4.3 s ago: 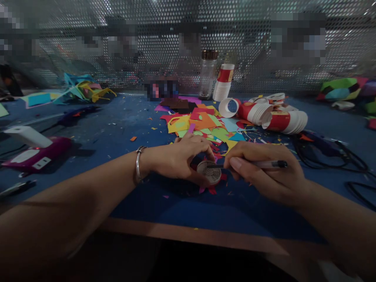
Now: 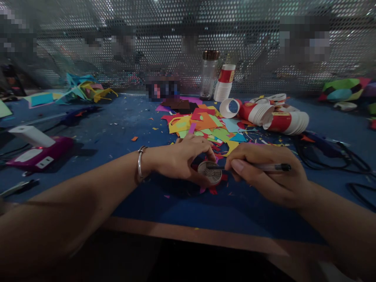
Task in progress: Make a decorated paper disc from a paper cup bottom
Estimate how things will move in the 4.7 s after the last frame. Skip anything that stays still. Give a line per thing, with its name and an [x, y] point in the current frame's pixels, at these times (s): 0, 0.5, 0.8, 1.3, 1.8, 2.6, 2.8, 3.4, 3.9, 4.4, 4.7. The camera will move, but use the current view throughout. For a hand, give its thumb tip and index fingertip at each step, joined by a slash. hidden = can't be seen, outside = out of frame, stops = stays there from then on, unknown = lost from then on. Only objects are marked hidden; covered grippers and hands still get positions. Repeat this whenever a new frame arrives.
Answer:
pen with black tip: [251, 167] [246, 165] [245, 162] [245, 162] [247, 164] [248, 164] [245, 163] [246, 165] [250, 166] [247, 162] [247, 162]
right hand: [231, 163]/[232, 176] [229, 160]/[228, 174] [228, 158]/[230, 171] [227, 158]/[226, 171] [230, 158]/[231, 174] [230, 158]/[231, 174] [228, 158]/[229, 172] [228, 160]/[231, 176] [231, 160]/[234, 176] [230, 156]/[232, 172] [229, 157]/[232, 173]

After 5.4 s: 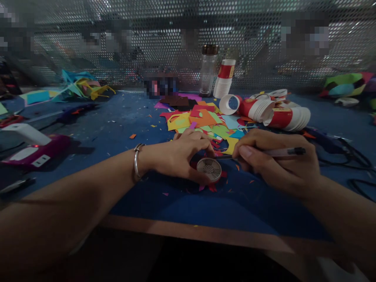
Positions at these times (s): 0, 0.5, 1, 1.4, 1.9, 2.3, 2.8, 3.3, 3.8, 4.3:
pen with black tip: [264, 155] [259, 158] [258, 157] [251, 157] [243, 162] [249, 160] [262, 159] [259, 163] [249, 162] [250, 161]
right hand: [240, 149]/[238, 163] [236, 153]/[238, 169] [235, 151]/[239, 166] [231, 152]/[234, 167] [223, 157]/[226, 173] [227, 155]/[230, 173] [236, 153]/[240, 171] [236, 157]/[239, 176] [228, 156]/[230, 175] [231, 155]/[234, 172]

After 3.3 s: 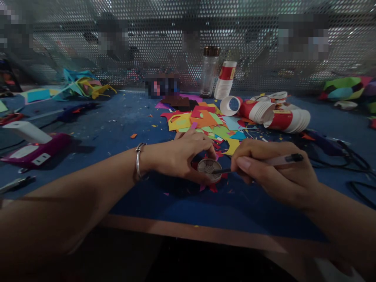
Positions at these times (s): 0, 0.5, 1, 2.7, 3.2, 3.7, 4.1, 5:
pen with black tip: [260, 164] [249, 163] [251, 162] [253, 166] [249, 163] [250, 161] [256, 163] [263, 165]
right hand: [236, 158]/[239, 177] [228, 157]/[231, 175] [231, 156]/[234, 173] [231, 161]/[234, 180] [229, 157]/[235, 176] [232, 154]/[238, 174] [234, 157]/[238, 174] [237, 159]/[242, 179]

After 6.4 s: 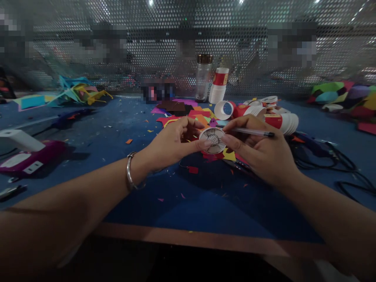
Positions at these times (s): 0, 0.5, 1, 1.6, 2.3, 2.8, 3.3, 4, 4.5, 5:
white paper cup bottom disc: [213, 141] [210, 141] [206, 139] [208, 141] [217, 137] [255, 79] [243, 100] stops
pen with black tip: [248, 132] [245, 130] [243, 129] [242, 131] [250, 127] [291, 72] [272, 89] [222, 164] stops
left hand: [215, 145]/[204, 131] [216, 141]/[205, 144] [212, 134]/[203, 136] [212, 136]/[203, 136] [211, 132]/[201, 125] [214, 140]/[207, 133] [214, 140]/[208, 132] [203, 135]/[201, 127] [206, 140]/[206, 140] [211, 121]/[215, 119]
right hand: [217, 137]/[225, 134] [221, 133]/[225, 133] [225, 126]/[227, 134] [220, 134]/[224, 133] [222, 129]/[228, 128] [262, 82]/[268, 79] [250, 101]/[251, 99] [228, 153]/[215, 157] [276, 116]/[275, 117] [283, 118]/[288, 119]

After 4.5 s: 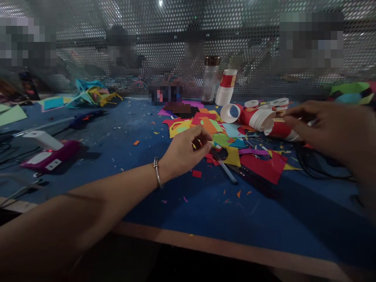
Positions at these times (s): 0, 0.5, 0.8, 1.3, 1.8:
stack of red and white paper cups: [257, 118] [257, 118] [257, 118] [261, 116] [270, 120]
left hand: [210, 145]/[210, 145] [216, 126]/[221, 124] [240, 114]/[251, 106] [256, 119]/[259, 110] [255, 126]/[267, 114]
right hand: [286, 122]/[284, 122] [294, 123]/[300, 125] [291, 121]/[298, 120] [291, 123]/[300, 118] [286, 119]/[301, 117]

